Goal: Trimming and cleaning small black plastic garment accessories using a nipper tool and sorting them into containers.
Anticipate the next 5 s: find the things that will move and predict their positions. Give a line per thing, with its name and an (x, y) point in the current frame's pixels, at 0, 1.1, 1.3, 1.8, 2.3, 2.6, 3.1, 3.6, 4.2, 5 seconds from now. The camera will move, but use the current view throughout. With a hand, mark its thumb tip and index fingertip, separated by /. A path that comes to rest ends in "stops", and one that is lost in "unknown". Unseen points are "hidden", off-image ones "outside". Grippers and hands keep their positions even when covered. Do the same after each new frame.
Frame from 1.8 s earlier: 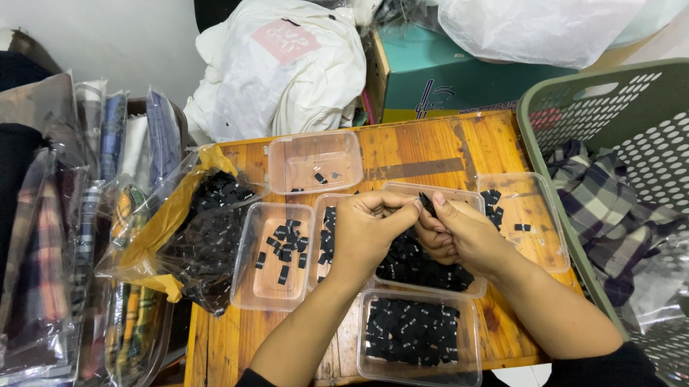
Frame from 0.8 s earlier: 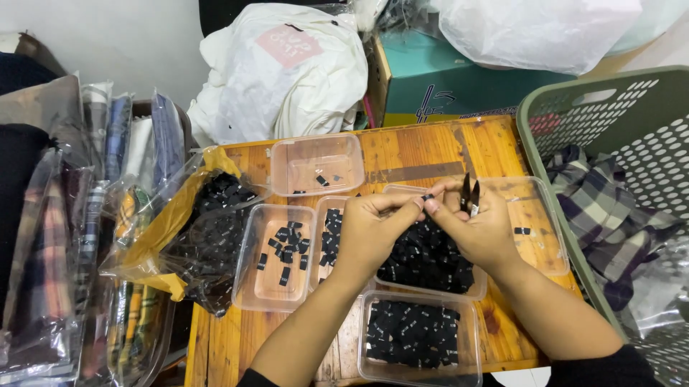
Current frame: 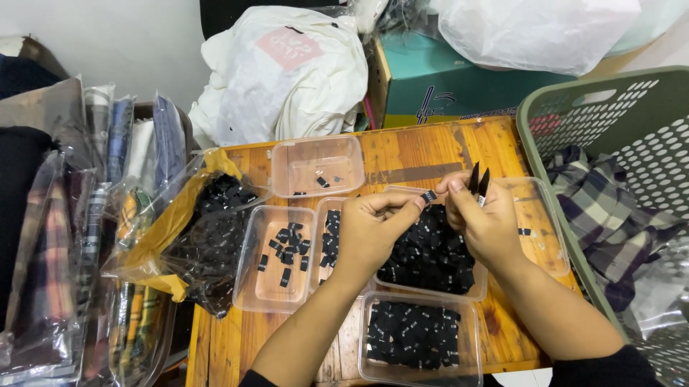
black thread nipper: (478, 188) (447, 207) (438, 207) (435, 207) (432, 203) (432, 203) (447, 200) (487, 196) (476, 195) (474, 191)
small black garment tag: (428, 197) (421, 191) (420, 194) (418, 193) (419, 195) (419, 194) (422, 191) (437, 179) (424, 188) (432, 195)
left hand: (423, 200)/(424, 191) (414, 195)/(415, 190) (416, 199)/(416, 193) (414, 198)/(414, 197) (418, 197)/(418, 198) (419, 196)/(418, 198) (416, 197)/(417, 192) (414, 191)/(416, 177) (419, 197)/(422, 187) (422, 196)/(429, 193)
right hand: (449, 184)/(436, 187) (462, 182)/(422, 213) (447, 186)/(423, 223) (445, 187)/(427, 226) (441, 185)/(430, 225) (441, 184)/(432, 224) (459, 180)/(433, 211) (441, 186)/(452, 184) (440, 192)/(436, 183) (440, 194)/(439, 196)

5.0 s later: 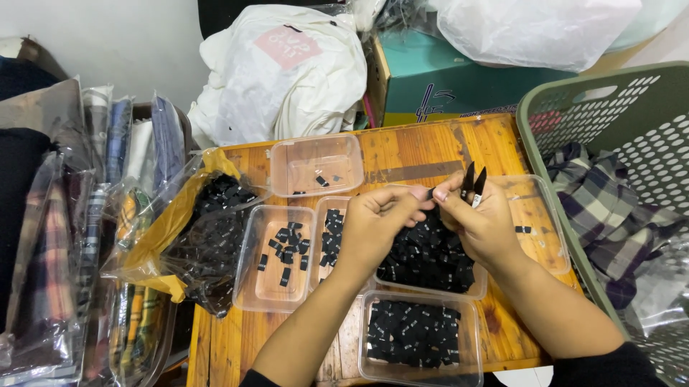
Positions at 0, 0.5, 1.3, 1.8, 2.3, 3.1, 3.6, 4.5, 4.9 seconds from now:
black thread nipper: (473, 189) (445, 203) (431, 202) (430, 201) (429, 202) (428, 201) (428, 201) hidden hidden
left hand: (420, 194)/(427, 191) (416, 192)/(411, 184) (426, 192)/(422, 186) (417, 192)/(416, 188) (424, 192)/(420, 187) (427, 194)/(426, 188) (419, 198)/(418, 191) (270, 220)/(274, 223) (329, 206)/(326, 203)
right hand: (439, 192)/(438, 194) (452, 186)/(426, 207) (436, 183)/(426, 218) (436, 184)/(430, 218) (436, 185)/(429, 219) (436, 185)/(428, 219) (436, 183)/(432, 219) (398, 225)/(422, 232) (415, 244)/(415, 231)

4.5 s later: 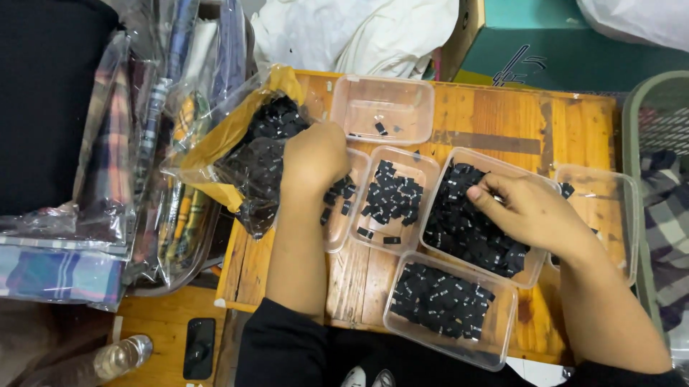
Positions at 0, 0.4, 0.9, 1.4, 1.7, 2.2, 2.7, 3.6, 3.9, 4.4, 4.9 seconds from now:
black thread nipper: hidden hidden (522, 195) (532, 191) (529, 184) (553, 179) (572, 161) (552, 162) (521, 178) (515, 171) (513, 171)
small black garment tag: hidden hidden hidden hidden hidden (510, 184) (513, 175) (509, 156) (510, 153) (511, 158) (512, 159)
left hand: (330, 156)/(333, 161) (407, 154)/(400, 151) (485, 205)/(491, 191) (476, 192)/(481, 191) (480, 200)/(484, 198) (495, 220)/(501, 185) (503, 175)/(510, 166) (512, 163)/(509, 152) (517, 157)/(513, 147) (514, 161)/(511, 150) (514, 164)/(514, 151)
right hand: (470, 193)/(493, 207) (478, 218)/(480, 204) (496, 204)/(516, 216) (502, 224)/(513, 214) (490, 207)/(512, 211) (513, 189)/(522, 199) (532, 158)/(526, 160) (556, 151)/(521, 167) (535, 156)/(503, 194) (530, 155)/(509, 196) (528, 156)/(513, 197)

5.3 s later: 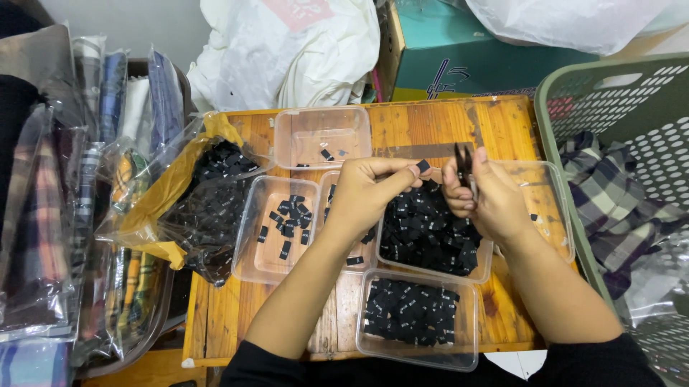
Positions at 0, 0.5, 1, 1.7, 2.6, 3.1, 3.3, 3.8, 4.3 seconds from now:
black thread nipper: (466, 170) (486, 168) (468, 191) (480, 170) (440, 183) (437, 181) stops
small black garment tag: (423, 166) (435, 173) (435, 170) (434, 176) (428, 172) stops
left hand: (417, 169)/(421, 159) (431, 178)/(433, 166) (430, 171)/(431, 160) (431, 182)/(435, 169) (429, 175)/(429, 165) (430, 175)/(428, 166) stops
right hand: (481, 146)/(446, 179) (444, 167)/(445, 157) (427, 183)/(429, 178) (437, 175)/(441, 169) (445, 162)/(438, 203) stops

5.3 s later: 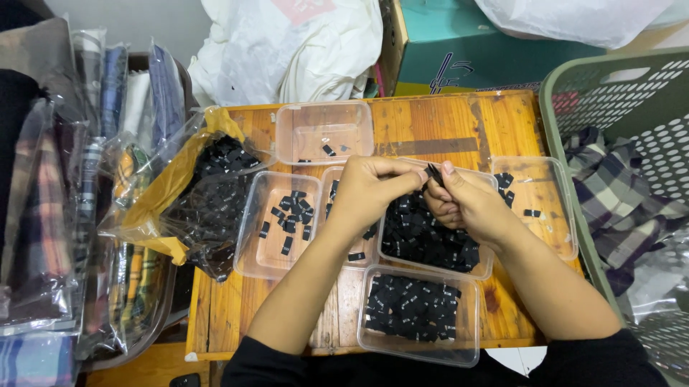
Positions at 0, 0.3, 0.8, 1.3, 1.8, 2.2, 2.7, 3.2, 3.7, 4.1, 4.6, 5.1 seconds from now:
black thread nipper: (437, 177) (436, 177) (430, 189) (425, 200) (432, 202) (446, 198) (439, 200) (434, 196) (457, 193) (466, 197) (446, 212) (449, 208)
small black garment tag: (427, 171) (376, 174) hidden hidden hidden hidden hidden hidden hidden hidden hidden hidden
small black garment tag: hidden hidden hidden hidden hidden hidden hidden (410, 203) (416, 220) (413, 223) (418, 228) (415, 222)
left hand: (424, 178)/(426, 167) (368, 176)/(373, 168) (275, 199)/(277, 206) (273, 186)/(282, 191) (325, 201)/(327, 201) (348, 213)/(352, 215) (363, 226)/(369, 226) (414, 230)/(404, 198) (411, 220)/(413, 214) (408, 229)/(411, 217) (417, 232)/(415, 229) (406, 224)/(409, 224)
right hand: (444, 156)/(444, 199) (440, 158)/(439, 196) (413, 193)/(431, 222) (407, 221)/(418, 210) (423, 217)/(425, 213) (431, 214)/(421, 215) (425, 209)/(429, 215) (414, 205)/(418, 217) (441, 190)/(435, 206) (436, 198)/(438, 208) (419, 214)/(418, 216) (421, 216)/(420, 219)

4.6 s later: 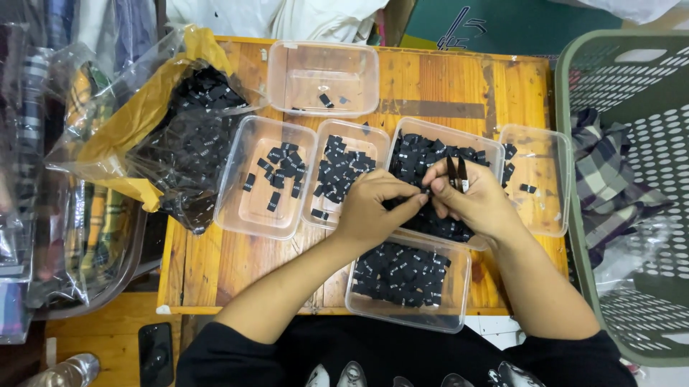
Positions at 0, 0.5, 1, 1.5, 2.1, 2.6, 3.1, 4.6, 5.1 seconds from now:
black thread nipper: (459, 177) (462, 174) (464, 172) (459, 171) (457, 175) (454, 183) (436, 191) stops
small black garment tag: (426, 192) (424, 185) (425, 182) (425, 186) (423, 184) (419, 180) stops
left hand: (425, 196)/(423, 193) (416, 186)/(419, 187) (414, 179)/(421, 182) (417, 190)/(418, 180) (416, 195)/(422, 180) (420, 181)/(421, 174) (422, 179)/(420, 171) (405, 169)/(419, 181) (422, 181)/(423, 177)
right hand: (430, 177)/(426, 179) (431, 180)/(429, 183) (433, 175)/(432, 177) (435, 172)/(430, 179) (428, 179)/(429, 185) (452, 167)/(428, 184) (439, 180)/(420, 204) (435, 183)/(433, 207) (434, 183)/(431, 209)

